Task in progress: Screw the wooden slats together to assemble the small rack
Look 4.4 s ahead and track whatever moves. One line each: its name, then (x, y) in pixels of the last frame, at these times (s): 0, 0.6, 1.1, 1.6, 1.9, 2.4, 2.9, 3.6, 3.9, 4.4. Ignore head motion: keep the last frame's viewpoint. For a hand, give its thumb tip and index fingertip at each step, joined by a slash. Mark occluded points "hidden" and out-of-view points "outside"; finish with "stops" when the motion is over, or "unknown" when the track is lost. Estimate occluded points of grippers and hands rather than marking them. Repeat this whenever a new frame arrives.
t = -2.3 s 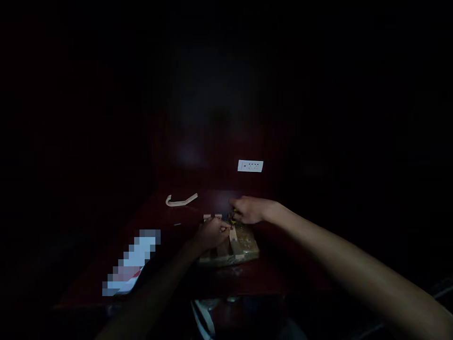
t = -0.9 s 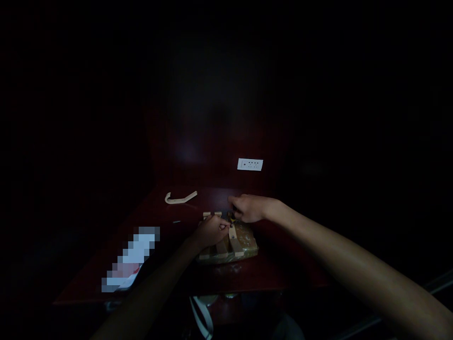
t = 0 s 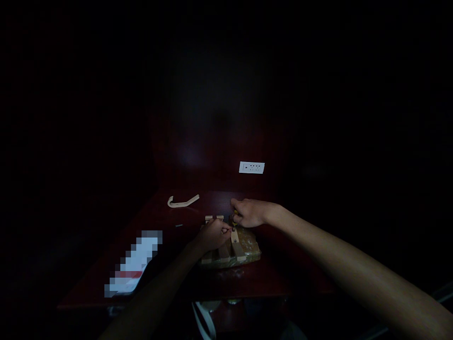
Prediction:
right hand: (233, 218)/(233, 210) (232, 213)/(233, 210) (232, 210)/(234, 210) (238, 211)/(229, 203) (241, 211)/(232, 203) (241, 211)/(233, 203) (243, 212)/(237, 205) (240, 213)/(240, 207) stops

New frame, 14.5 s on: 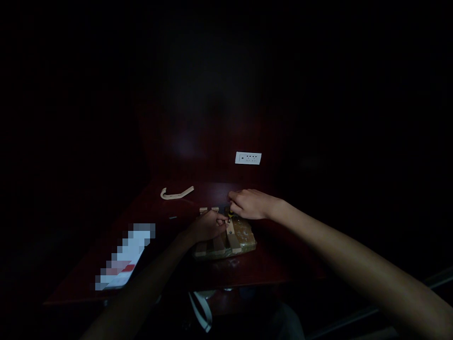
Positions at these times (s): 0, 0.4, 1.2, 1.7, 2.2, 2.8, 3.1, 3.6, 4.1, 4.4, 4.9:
left hand: (226, 226)/(227, 231) (229, 221)/(229, 225) (229, 221)/(227, 227) (231, 218)/(226, 226) (228, 220)/(227, 227) (222, 223)/(230, 224) (228, 220)/(230, 218) (231, 219)/(230, 220) (231, 219)/(228, 225) stops

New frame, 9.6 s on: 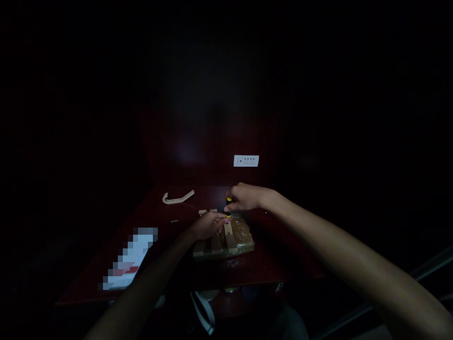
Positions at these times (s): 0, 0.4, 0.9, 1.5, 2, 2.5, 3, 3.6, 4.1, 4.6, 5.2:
yellow and black screwdriver: (229, 208) (230, 206) (229, 208) (229, 207) (229, 207) (229, 208) (229, 208) (229, 207) (231, 207) (257, 209) (249, 203)
left hand: (230, 220)/(229, 227) (230, 220)/(229, 227) (230, 220)/(229, 227) (231, 220)/(229, 227) (231, 220)/(229, 227) (231, 220)/(229, 227) (230, 221)/(229, 227) (231, 220)/(228, 227) (221, 225)/(226, 226) (224, 215)/(226, 213) (228, 213)/(225, 215)
right hand: (227, 209)/(229, 204) (230, 206)/(234, 207) (230, 207)/(228, 205) (228, 208)/(228, 204) (227, 206)/(230, 205) (227, 205)/(231, 204) (228, 206)/(231, 204) (224, 207)/(231, 204) (227, 208)/(230, 206) (254, 192)/(258, 202) (246, 186)/(245, 198)

